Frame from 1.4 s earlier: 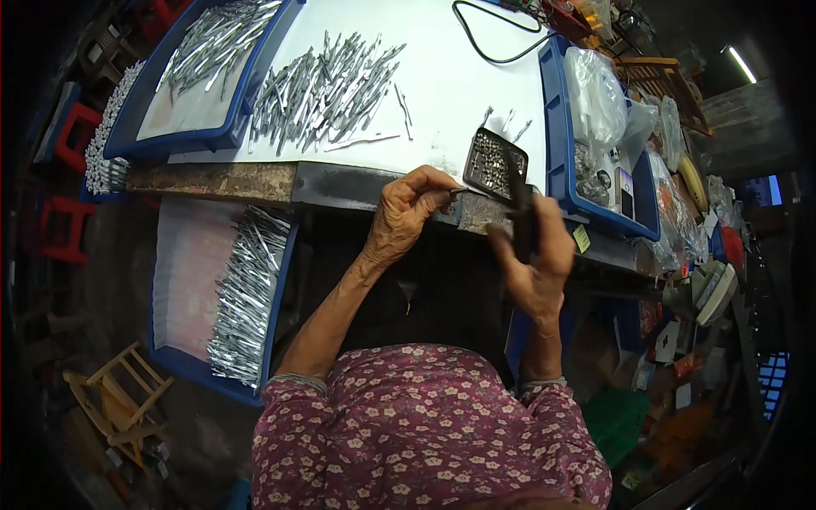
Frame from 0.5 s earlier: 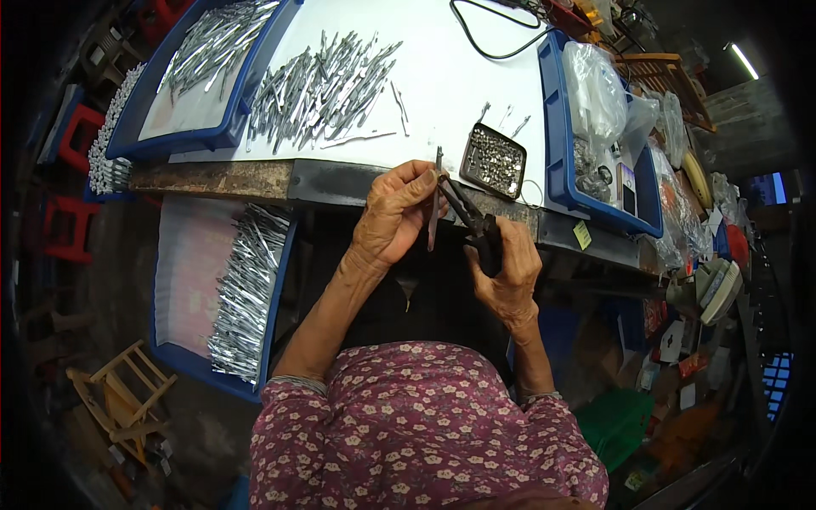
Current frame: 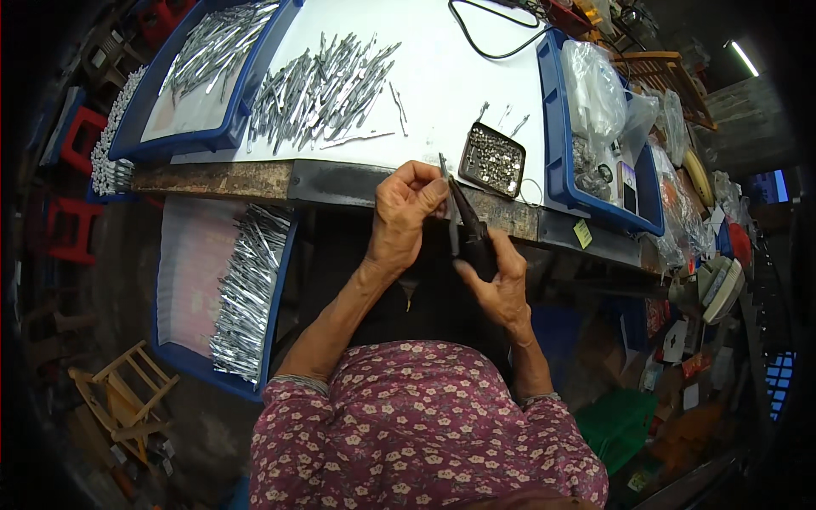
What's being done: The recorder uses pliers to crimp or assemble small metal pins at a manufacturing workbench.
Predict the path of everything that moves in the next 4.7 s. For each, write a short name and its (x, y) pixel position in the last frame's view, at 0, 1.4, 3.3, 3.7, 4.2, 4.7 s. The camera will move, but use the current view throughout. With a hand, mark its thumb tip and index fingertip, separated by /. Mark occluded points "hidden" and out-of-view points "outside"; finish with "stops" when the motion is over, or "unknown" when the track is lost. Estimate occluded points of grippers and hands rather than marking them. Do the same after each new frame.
dark needle-nose pliers: (472, 227) (447, 264) (473, 217) (467, 227) (472, 247) (456, 246)
bunch of thin metal pins: (450, 204) hidden (405, 187) (410, 192) (444, 213) hidden
thin flat metal pin: (358, 140) (385, 121) (424, 198) (429, 210) hidden hidden
left hand: (443, 181)/(444, 183) (367, 126)/(364, 121) (422, 173)/(433, 171) (426, 183)/(437, 179) (434, 195)/(443, 185) (392, 97)/(388, 103)
right hand: (461, 263)/(475, 235) (449, 302)/(434, 283) (464, 242)/(488, 215) (465, 249)/(483, 224) (467, 293)/(456, 271) (453, 285)/(442, 266)

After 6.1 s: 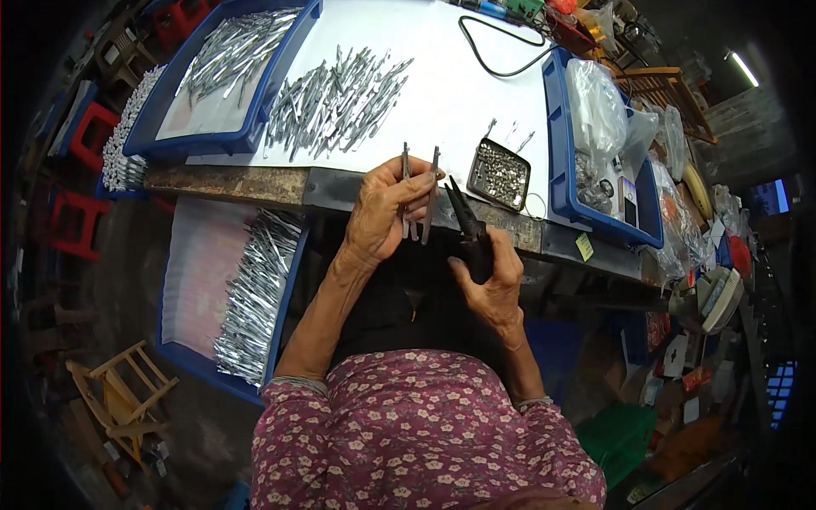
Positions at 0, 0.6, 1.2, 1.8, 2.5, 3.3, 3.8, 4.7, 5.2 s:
dark needle-nose pliers: (471, 227) (465, 229) (469, 246) (438, 266) (450, 259) (458, 223) (460, 240) (450, 258) (440, 268)
bunch of thin metal pins: (407, 189) (413, 195) (449, 203) hidden hidden (399, 191) (415, 194) hidden hidden
left hand: (427, 175)/(434, 174) (433, 183)/(435, 179) (434, 200)/(449, 187) (379, 109)/(367, 108) (376, 117)/(375, 109) (419, 172)/(428, 174) (433, 181)/(428, 178) (385, 105)/(374, 106) (389, 134)/(382, 126)
right hand: (456, 259)/(479, 229) (456, 257)/(474, 231) (474, 289)/(454, 270) (440, 299)/(429, 286) (443, 296)/(440, 280) (455, 248)/(476, 220) (447, 279)/(448, 254) (457, 288)/(439, 278) (443, 301)/(428, 287)

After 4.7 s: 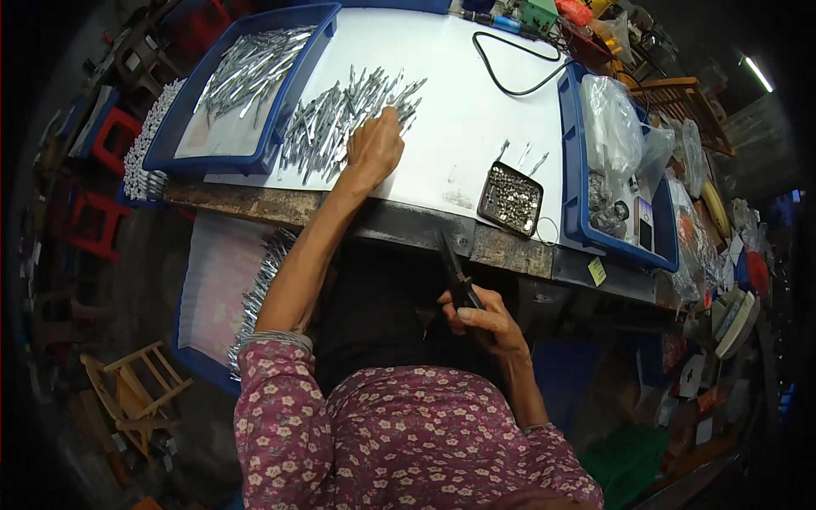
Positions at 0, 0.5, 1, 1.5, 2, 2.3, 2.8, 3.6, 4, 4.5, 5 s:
dark needle-nose pliers: (459, 283) (449, 292) (470, 261) (467, 233) (468, 240) (474, 257) (470, 264) (464, 281) (482, 268) (497, 230) (525, 241)
bunch of thin metal pins: hidden hidden (399, 134) (396, 188) (407, 200) (436, 201) (443, 184) (445, 144) (428, 148) (421, 203) (426, 206)
thin flat metal pin: hidden hidden (424, 168) (424, 168) (424, 168) (424, 168) (424, 168) (448, 164) (448, 159) (438, 223) (435, 228)
left hand: (399, 127)/(389, 127) (404, 155)/(397, 147) (413, 152)/(407, 151) (421, 177)/(425, 178) (434, 191)/(434, 188) (447, 202)/(441, 194) (438, 195)/(441, 190) (436, 163)/(425, 156) (444, 167)/(440, 160) (448, 220)/(447, 215) (449, 223)/(450, 220)
right hand: (464, 313)/(448, 302) (450, 325)/(437, 310) (461, 303)/(459, 282) (457, 261)/(479, 232) (457, 266)/(479, 241) (461, 292)/(465, 271) (480, 298)/(459, 288) (466, 314)/(451, 301) (474, 306)/(470, 285) (477, 254)/(495, 230) (490, 241)/(513, 222)

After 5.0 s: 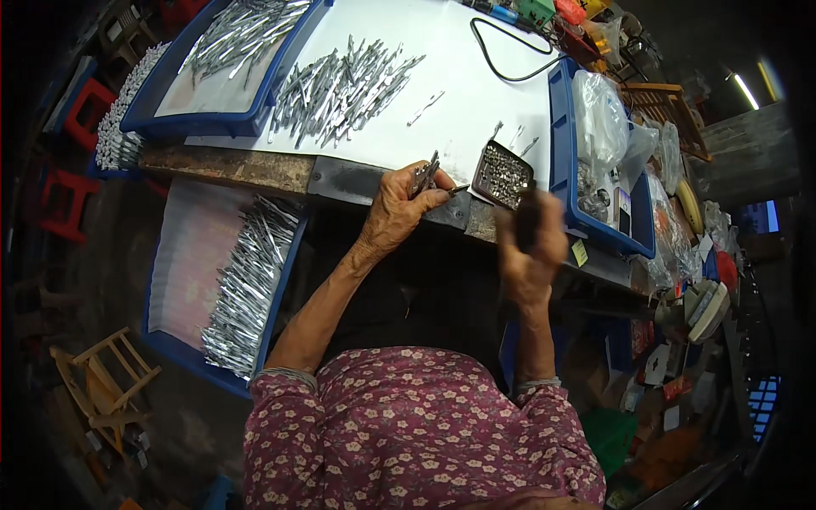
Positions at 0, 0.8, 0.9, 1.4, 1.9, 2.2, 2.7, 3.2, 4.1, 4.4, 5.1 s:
dark needle-nose pliers: (527, 214) (471, 226) (466, 229) (466, 246) (426, 280) (404, 288) (403, 293) (399, 299) (407, 301) (406, 301) (417, 295)
bunch of thin metal pins: (426, 176) (405, 201) (405, 203) (423, 199) (384, 245) (233, 265) hidden hidden hidden hidden hidden
thin flat metal pin: (456, 190) (439, 207) (441, 209) (459, 190) hidden hidden hidden hidden hidden hidden hidden
small cluster of metal pins: hidden hidden hidden hidden hidden hidden hidden hidden hidden (423, 113) (432, 137)
left hand: (448, 194)/(448, 191) (420, 180)/(428, 178) (421, 183)/(426, 181) (436, 197)/(436, 189) (376, 241)/(374, 228) (232, 249)/(245, 248) (251, 272)/(242, 267) (240, 281)/(224, 269) (389, 107)/(384, 93) (406, 123)/(398, 119) (407, 141)/(401, 136)
right hand: (492, 212)/(516, 196) (466, 245)/(489, 218) (466, 247)/(487, 220) (455, 287)/(457, 264) (440, 310)/(423, 298) (415, 316)/(404, 309) (407, 321)/(404, 313) (399, 327)/(399, 320) (406, 326)/(405, 313) (404, 330)/(402, 312) (418, 325)/(415, 308)

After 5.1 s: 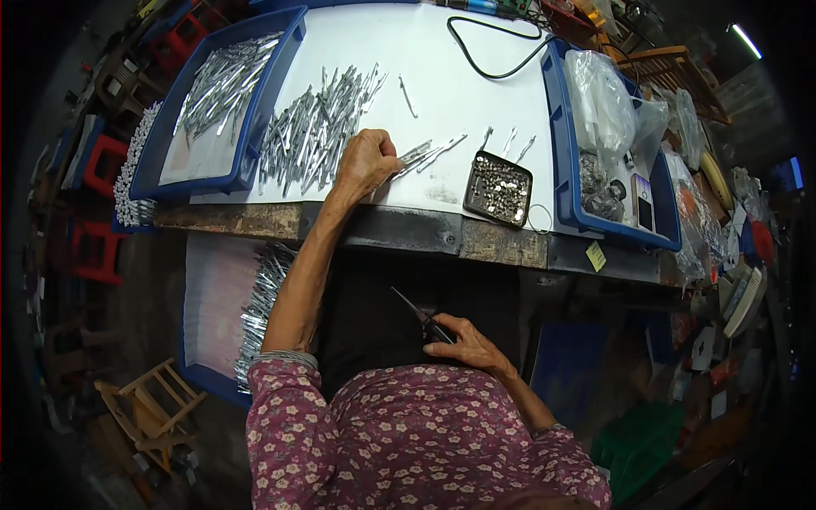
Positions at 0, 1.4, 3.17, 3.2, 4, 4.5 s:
dark needle-nose pliers: (426, 320) (491, 229) (475, 274) (475, 275) (451, 289) (446, 290)
bunch of thin metal pins: hidden (452, 216) (448, 245) (447, 243) (392, 144) (386, 146)
small cluster of metal pins: (421, 157) (389, 180) stops
left hand: (396, 166)/(390, 162) (445, 226)/(452, 217) (441, 227)/(439, 227) (444, 229)/(439, 228) (387, 158)/(383, 152) (386, 169)/(385, 158)
right hand: (425, 350)/(427, 331) (473, 257)/(485, 221) (464, 304)/(477, 277) (463, 309)/(474, 282) (452, 324)/(445, 307) (443, 326)/(441, 308)

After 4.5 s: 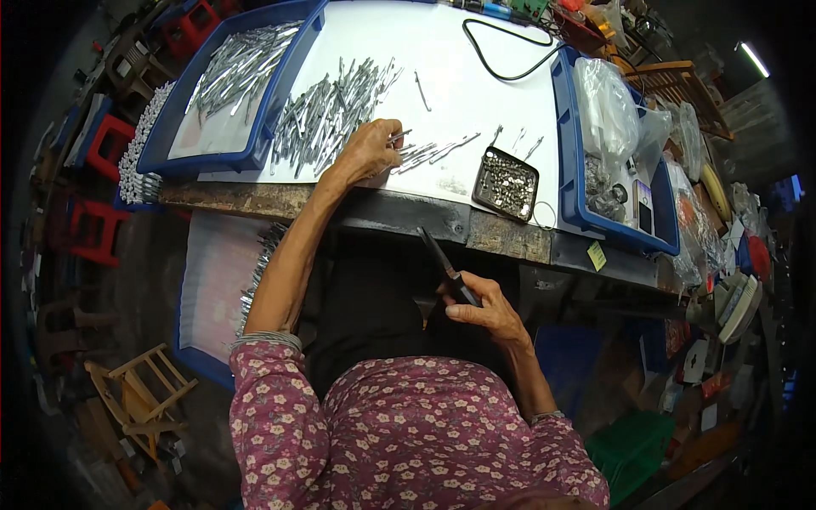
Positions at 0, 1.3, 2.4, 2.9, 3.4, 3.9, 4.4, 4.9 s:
dark needle-nose pliers: (451, 278) (465, 264) (439, 294) (456, 276) (452, 251) (455, 263) (472, 279) (435, 299)
bunch of thin metal pins: (398, 136) (404, 204) hidden (393, 151) (389, 220) (401, 216) (454, 239) (423, 132)
left hand: (396, 158)/(396, 149) (437, 207)/(432, 207) (390, 157)/(383, 150) (407, 161)/(404, 160) (408, 208)/(421, 207) (429, 216)/(426, 216) (438, 232)/(452, 222) (424, 149)/(409, 146)
right hand: (448, 313)/(445, 296) (450, 301)/(458, 274) (442, 323)/(432, 314) (441, 310)/(450, 283) (448, 280)/(470, 252) (442, 299)/(453, 277) (488, 314)/(459, 304) (436, 332)/(430, 318)

